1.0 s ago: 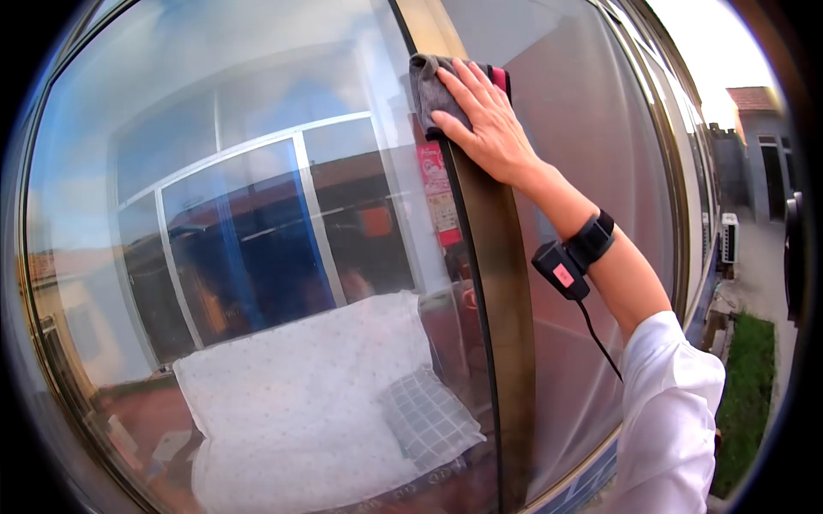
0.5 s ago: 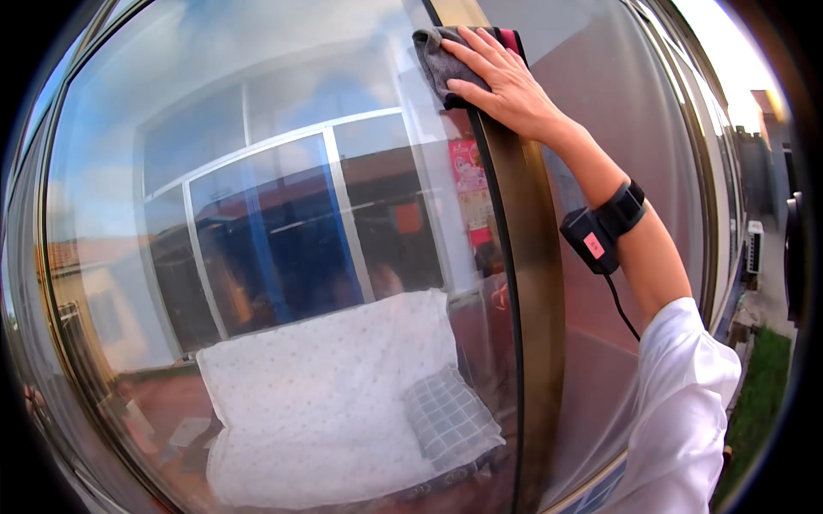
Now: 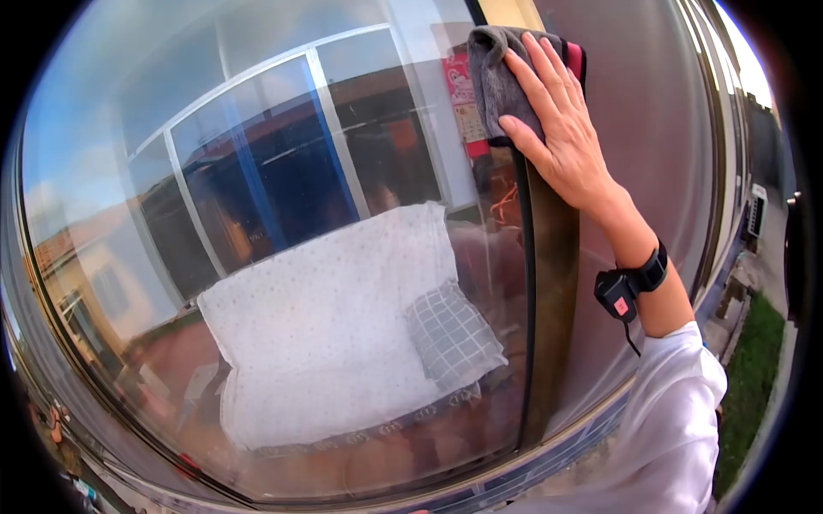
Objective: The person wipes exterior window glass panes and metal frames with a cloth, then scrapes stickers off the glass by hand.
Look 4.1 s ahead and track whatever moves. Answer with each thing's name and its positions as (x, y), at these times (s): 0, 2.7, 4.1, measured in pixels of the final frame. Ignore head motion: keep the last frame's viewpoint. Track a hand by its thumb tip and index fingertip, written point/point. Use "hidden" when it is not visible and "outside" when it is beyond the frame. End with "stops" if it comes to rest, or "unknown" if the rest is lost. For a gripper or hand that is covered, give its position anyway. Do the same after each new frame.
gray and pink cleaning cloth: (517, 82) outside (527, 452)
left hand: outside/(426, 512) outside/(419, 506) outside
right hand: (507, 120)/(512, 56) outside (547, 441)/(542, 440)

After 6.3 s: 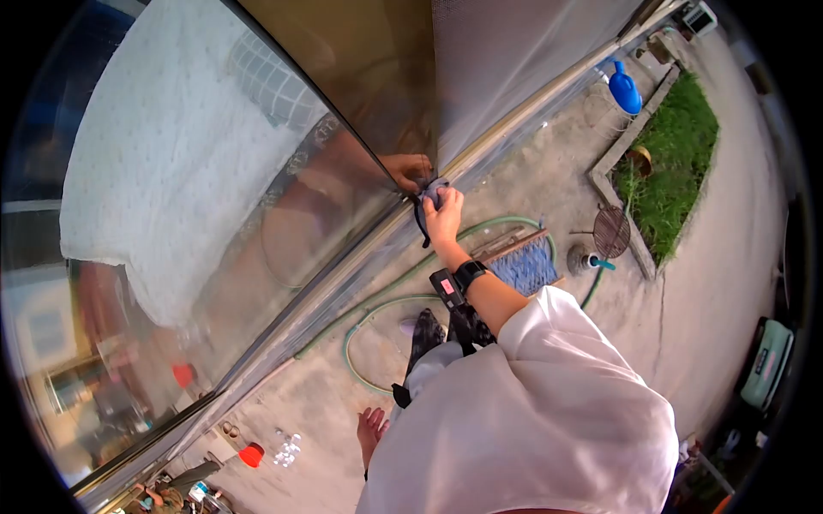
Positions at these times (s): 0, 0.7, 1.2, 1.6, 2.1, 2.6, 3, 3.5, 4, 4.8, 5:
gray and pink cleaning cloth: (430, 202) outside (438, 192) (440, 200) (473, 184) (398, 271) (342, 327) (304, 441) (265, 444) (264, 435) (270, 426)
left hand: (359, 413)/(371, 407) (365, 402)/(379, 396) (355, 395)/(367, 391) (350, 388)/(362, 382) (360, 397)/(372, 391) (367, 413)/(378, 403) (370, 459)/(379, 448) (302, 457)/(303, 444) (268, 447)/(268, 446) (259, 451)/(259, 444) (251, 449)/(252, 443)
right hand: (428, 197)/(441, 191) outside (445, 197)/(446, 185) (444, 194)/(455, 183) (470, 178)/(478, 167) (397, 260)/(397, 253) (329, 320)/(331, 307) (298, 427)/(299, 433) (277, 403)/(279, 402) (276, 425)/(268, 428) (275, 421)/(266, 422)

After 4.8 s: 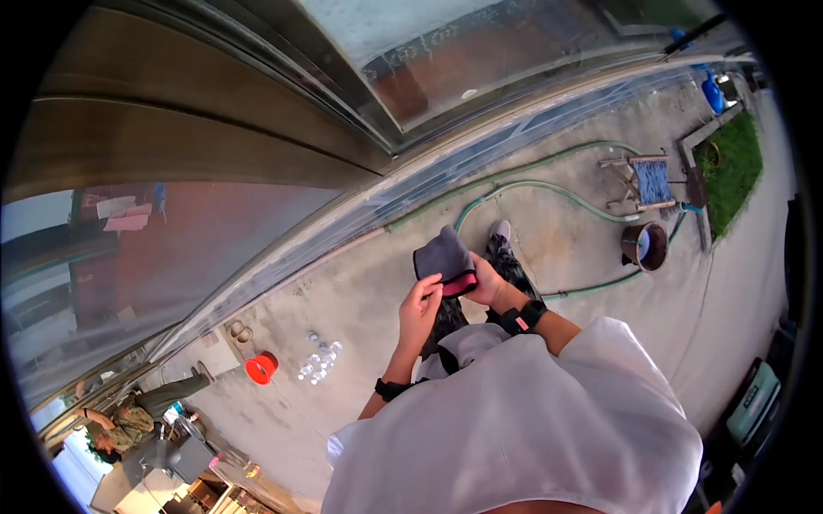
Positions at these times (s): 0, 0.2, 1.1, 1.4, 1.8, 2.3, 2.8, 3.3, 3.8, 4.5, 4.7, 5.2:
gray and pink cleaning cloth: (445, 262) (451, 251) (389, 198) (453, 163) (445, 168) (448, 170) (511, 137) (578, 105) (614, 92) (571, 109) (504, 148) (549, 120)
left hand: (439, 289)/(438, 276) (404, 294)/(404, 283) (324, 333)/(328, 328) (317, 330)/(320, 326) (321, 351)/(324, 350) (328, 349)/(331, 351) (335, 317)/(335, 319) (410, 278)/(409, 277) (442, 269)/(438, 271) (424, 294)/(423, 294) (408, 310)/(408, 310) (405, 306)/(405, 306)
right hand: (463, 250)/(446, 254) (466, 241)/(448, 242) (403, 186)/(412, 183) (454, 161)/(468, 153) (453, 161)/(462, 161) (459, 163)/(459, 165) (514, 135)/(517, 130) (581, 103)/(586, 100) (617, 90)/(622, 87) (570, 108)/(577, 107) (506, 157)/(511, 142) (546, 123)/(556, 115)

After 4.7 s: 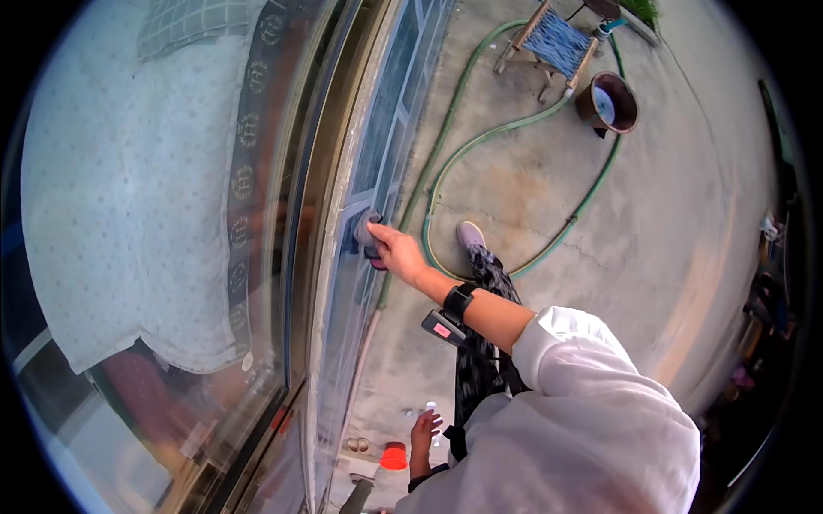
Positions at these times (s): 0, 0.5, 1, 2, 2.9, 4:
gray and pink cleaning cloth: (369, 238) (371, 173) (382, 141) (386, 145) (384, 121) (361, 246)
left hand: (430, 416)/(432, 410) (424, 415)/(426, 410) (422, 391)/(425, 387) (426, 374)/(428, 371) (424, 390)/(427, 387) (427, 412)/(431, 408)
right hand: (379, 245)/(369, 223) (371, 183)/(373, 156) (385, 160)/(384, 130) (391, 163)/(387, 136) (384, 154)/(383, 124) (372, 253)/(364, 232)

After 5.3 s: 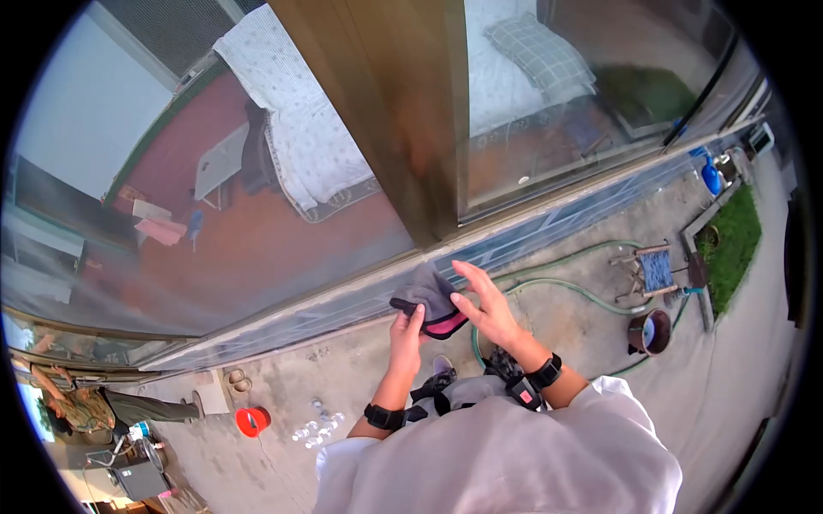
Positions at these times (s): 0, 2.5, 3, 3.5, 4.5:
gray and pink cleaning cloth: (431, 302) hidden hidden hidden (430, 208)

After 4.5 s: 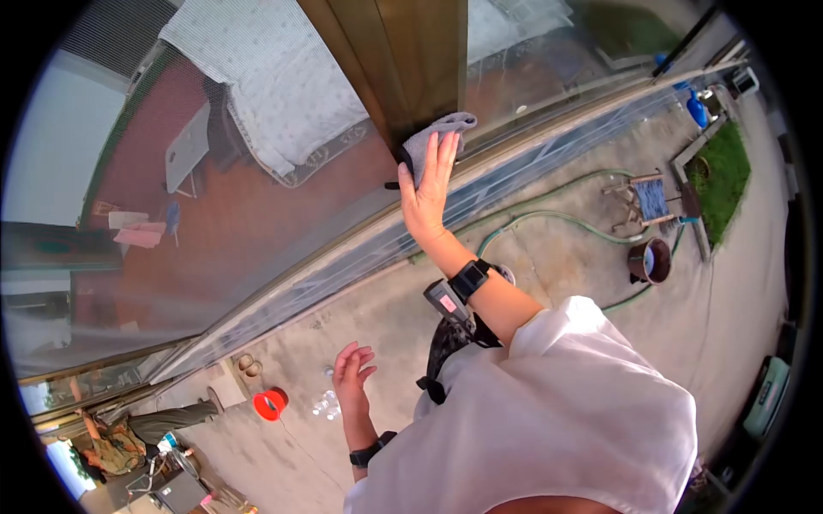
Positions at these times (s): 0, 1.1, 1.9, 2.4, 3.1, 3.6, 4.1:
gray and pink cleaning cloth: (431, 145) (400, 48) (428, 127) (448, 110) (478, 210) (418, 221) (441, 222)
left hand: (355, 352)/(356, 342) (339, 215)/(341, 194) (440, 89)/(452, 46) (483, 113)/(479, 51) (494, 104)/(467, 48) (464, 85)/(420, 55) (476, 90)/(447, 39)
right hand: (402, 164)/(434, 124) (348, 109)/(393, 42) (395, 163)/(422, 123) (417, 143)/(445, 116) (489, 203)/(488, 197) (426, 213)/(435, 210) (446, 218)/(446, 211)

